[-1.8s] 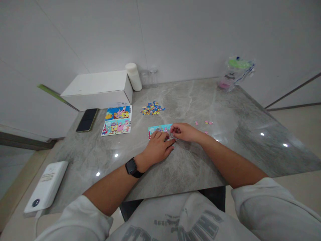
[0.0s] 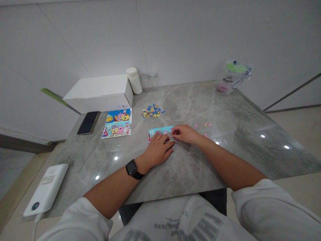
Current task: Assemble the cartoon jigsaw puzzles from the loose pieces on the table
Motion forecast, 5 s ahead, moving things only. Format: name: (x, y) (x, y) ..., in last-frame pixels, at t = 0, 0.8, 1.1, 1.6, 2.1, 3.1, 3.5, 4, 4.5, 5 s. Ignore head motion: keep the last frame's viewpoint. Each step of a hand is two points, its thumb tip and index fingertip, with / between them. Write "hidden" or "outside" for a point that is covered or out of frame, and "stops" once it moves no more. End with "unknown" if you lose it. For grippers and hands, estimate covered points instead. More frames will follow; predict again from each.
white and pink puzzle piece: (173, 135) (175, 134) (177, 130) (180, 129) (177, 128) (172, 132) stops
right hand: (173, 137)/(173, 137) (177, 136)/(176, 136) (178, 130)/(177, 131) (182, 129)/(178, 129) (178, 129)/(175, 128) (173, 132)/(170, 132) (174, 133)/(171, 134) (172, 133)/(171, 133) (174, 132)/(173, 132) (173, 134)/(171, 135)

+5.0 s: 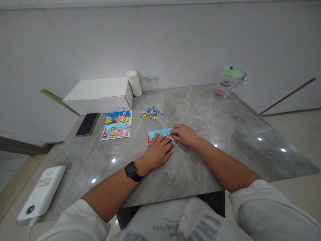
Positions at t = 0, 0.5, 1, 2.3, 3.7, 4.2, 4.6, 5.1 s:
pink puzzle piece: (208, 127) (208, 127) (208, 127) (208, 127) (208, 127) (209, 128) (209, 128) (206, 138)
left hand: (173, 153)/(175, 147) (172, 153)/(175, 147) (172, 153)/(174, 146) (151, 147)/(152, 140) (145, 130)/(145, 127) (139, 130)/(138, 126) (139, 130)/(138, 126) (135, 130)/(136, 126)
right hand: (172, 136)/(170, 137) (173, 135)/(171, 135) (174, 137)/(173, 137) (174, 142)/(171, 139) (213, 126)/(209, 124) (208, 130)/(206, 129) (209, 131)/(206, 130) (205, 141)/(204, 140)

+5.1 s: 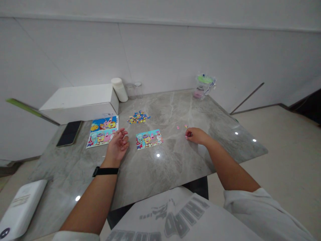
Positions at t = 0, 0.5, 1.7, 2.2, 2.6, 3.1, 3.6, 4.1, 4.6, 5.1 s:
yellow and pink puzzle piece: (186, 126) hidden (186, 126) (183, 124) (157, 124) (150, 135) (148, 137) (147, 139) stops
pink puzzle piece: (187, 135) (166, 128) (174, 130) stops
left hand: (123, 134)/(123, 130) (127, 129)/(127, 126) (121, 127)/(122, 126) (125, 127)/(127, 126) (135, 131)/(135, 129) (146, 137)/(146, 138) (146, 138)/(147, 141) (146, 138)/(146, 141) (140, 134)/(141, 132) (148, 146)/(149, 141)
right hand: (187, 138)/(186, 137) (166, 130)/(167, 129) (186, 127)/(185, 126) (183, 125)/(182, 124) (157, 125)/(159, 124) (151, 135)/(151, 135) (151, 138)/(149, 138) (150, 140)/(148, 140) (152, 141)/(150, 141) (153, 142)/(152, 143)

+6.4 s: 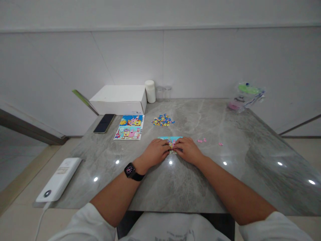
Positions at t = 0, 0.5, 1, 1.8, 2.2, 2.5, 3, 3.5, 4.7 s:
pink puzzle piece: (221, 144) (221, 144) (221, 144) (223, 142) (221, 145) (205, 138) (179, 142) (174, 145) (176, 147)
left hand: (169, 153)/(173, 150) (169, 153)/(173, 150) (169, 152)/(172, 150) (165, 142)/(168, 141) (165, 141)/(167, 140) (165, 141)/(168, 141) (171, 145)/(172, 144) (173, 146)/(173, 146) (175, 157)/(179, 155)
right hand: (174, 150)/(172, 150) (175, 149)/(173, 149) (174, 149)/(172, 149) (223, 143)/(221, 141) (220, 147)/(219, 146) (203, 141)/(203, 140) (177, 144)/(177, 142) (175, 146)/(174, 145) (180, 147)/(177, 148)

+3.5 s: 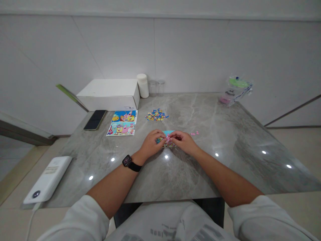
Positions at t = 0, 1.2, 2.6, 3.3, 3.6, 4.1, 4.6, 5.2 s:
pink puzzle piece: (193, 134) (193, 134) (184, 128) (193, 133) (192, 135) (175, 137) (168, 139) (170, 133)
left hand: (167, 139)/(167, 139) (169, 150)/(173, 148) (169, 149)/(173, 145) (159, 134)/(161, 131) (159, 134)/(161, 131) (164, 137)/(165, 136) (166, 139)/(166, 140) (163, 138)/(164, 138)
right hand: (169, 139)/(168, 139) (174, 141)/(171, 141) (186, 130)/(183, 129) (193, 134)/(193, 134) (192, 136)/(192, 136) (176, 138)/(175, 138) (169, 140)/(168, 139) (170, 133)/(169, 133)

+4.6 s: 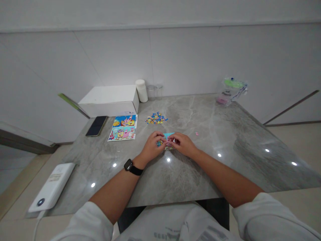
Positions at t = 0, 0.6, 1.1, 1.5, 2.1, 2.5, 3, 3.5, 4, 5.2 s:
pink puzzle piece: (197, 133) (197, 133) (197, 133) (197, 133) (197, 133) (197, 133) (197, 131) (192, 135) (178, 132) (171, 140)
left hand: (166, 142)/(166, 143) (164, 141)/(164, 140) (166, 147)/(167, 145) (167, 150)/(168, 149) (167, 150)/(170, 147) (167, 151)/(170, 147) (165, 145)/(168, 144) (164, 143)/(167, 142) (166, 144)/(168, 143) (169, 153)/(173, 149)
right hand: (169, 143)/(168, 142) (170, 135)/(169, 136) (172, 141)/(170, 142) (171, 144)/(169, 144) (170, 143)/(168, 143) (172, 141)/(170, 142) (199, 131)/(197, 130) (191, 137)/(190, 136) (178, 134)/(178, 132) (174, 140)/(172, 140)

